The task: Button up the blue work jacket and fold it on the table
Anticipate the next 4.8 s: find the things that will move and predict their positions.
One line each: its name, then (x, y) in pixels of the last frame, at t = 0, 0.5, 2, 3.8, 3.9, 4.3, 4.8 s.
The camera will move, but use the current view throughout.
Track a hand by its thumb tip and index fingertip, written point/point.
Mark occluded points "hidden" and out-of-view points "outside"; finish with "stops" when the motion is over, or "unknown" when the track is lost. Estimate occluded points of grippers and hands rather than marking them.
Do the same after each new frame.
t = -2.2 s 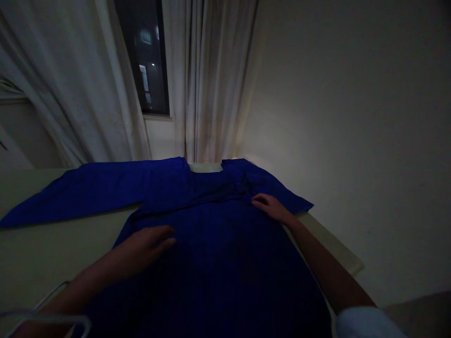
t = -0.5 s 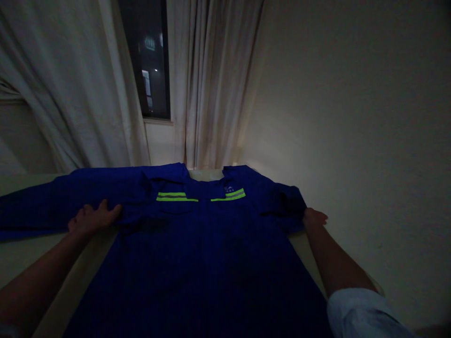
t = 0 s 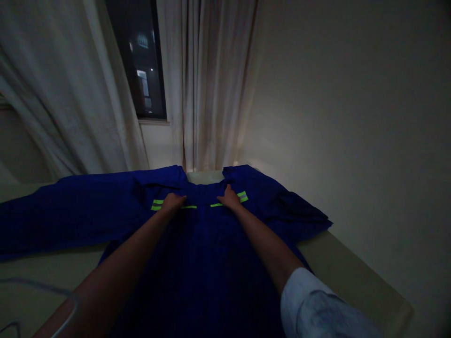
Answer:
blue work jacket with reflective stripes: (203, 246) (203, 249) (200, 254) (205, 273) (205, 262) (204, 260) (201, 274)
left hand: (190, 194)/(186, 201) (192, 194)/(193, 190) (188, 198)/(191, 190) unknown
right hand: (215, 195)/(223, 187) (207, 187)/(210, 182) (210, 188)/(211, 192) (200, 230)/(200, 218) (203, 224)/(206, 213) (204, 216)/(208, 211) (207, 213)/(207, 212)

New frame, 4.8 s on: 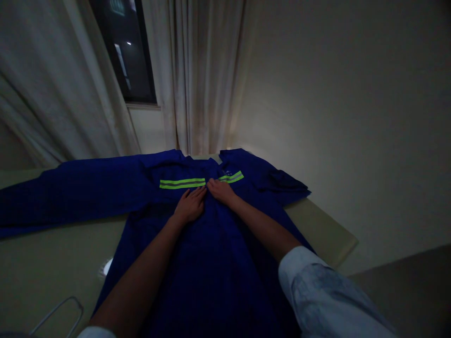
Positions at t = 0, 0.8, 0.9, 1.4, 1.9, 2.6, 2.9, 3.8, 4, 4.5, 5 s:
blue work jacket with reflective stripes: (208, 235) (213, 248) (214, 247) (212, 246) (216, 245) (215, 243) stops
left hand: (203, 200)/(208, 189) (211, 199)/(205, 187) (210, 198)/(206, 188) outside (253, 315)/(264, 324) (243, 321)/(246, 333) (246, 326)/outside (261, 324)/(258, 332) outside outside outside
right hand: (210, 188)/(209, 188) outside outside (288, 303)/(282, 313) (279, 328)/(276, 322) (274, 329)/(267, 326) (272, 329)/(267, 328) (272, 329)/(272, 330) (269, 320)/(272, 326) outside outside

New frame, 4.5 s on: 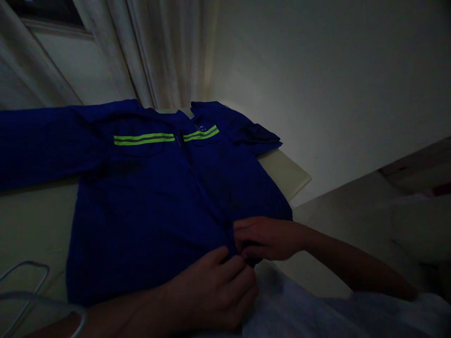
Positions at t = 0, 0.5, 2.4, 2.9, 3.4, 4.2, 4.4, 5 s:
blue work jacket with reflective stripes: (185, 192) (185, 192) (187, 192) (186, 196) (172, 188) (179, 181) (178, 182) (183, 187)
left hand: (249, 288)/(243, 290) (240, 275)/(242, 277) unknown
right hand: (242, 260)/(245, 259) (239, 258)/(238, 258) (188, 144)/(189, 144) (190, 146)/(188, 148) unknown

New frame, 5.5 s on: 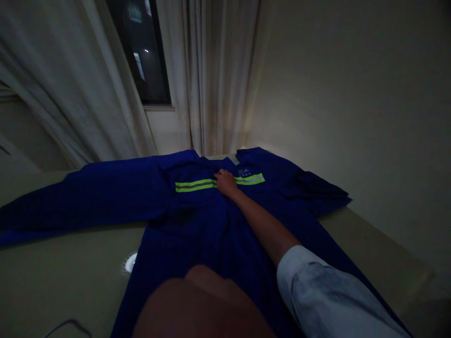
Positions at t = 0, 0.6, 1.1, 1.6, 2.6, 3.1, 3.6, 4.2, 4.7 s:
blue work jacket with reflective stripes: (223, 237) (224, 231) (223, 230) (224, 229) (224, 244) (233, 262) (228, 257) (230, 262) (233, 266)
right hand: (218, 180)/(214, 178) (220, 178)/(217, 175) (220, 177)/(216, 175) (218, 177)/(214, 176) (219, 186)/(214, 175) outside outside outside outside

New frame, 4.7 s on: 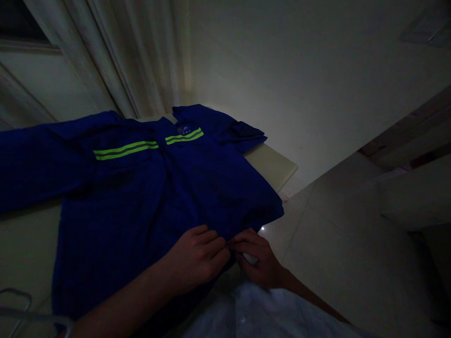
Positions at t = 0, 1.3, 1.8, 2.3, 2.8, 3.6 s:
blue work jacket with reflective stripes: (169, 197) (176, 197) (175, 186) (172, 184) (176, 185) (176, 187)
left hand: (226, 252)/(219, 260) (235, 256)/(226, 259) (201, 214)/(202, 191) (195, 195)/(192, 200) (194, 209)/(193, 203) (192, 206)/(195, 205)
right hand: (237, 254)/(227, 251) (242, 138)/(242, 135) (221, 120)/(220, 117) (155, 121)/(157, 115) (174, 136)/(168, 134) (232, 97)/(229, 101)

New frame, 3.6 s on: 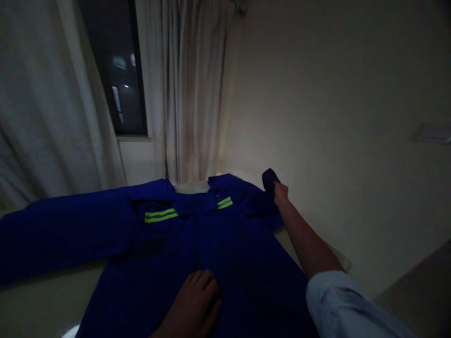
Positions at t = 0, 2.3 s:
blue work jacket with reflective stripes: (197, 263) (199, 285)
left hand: (213, 301)/(218, 300) (188, 215)/(190, 200)
right hand: (259, 178)/(256, 179) (236, 200)/(227, 203)

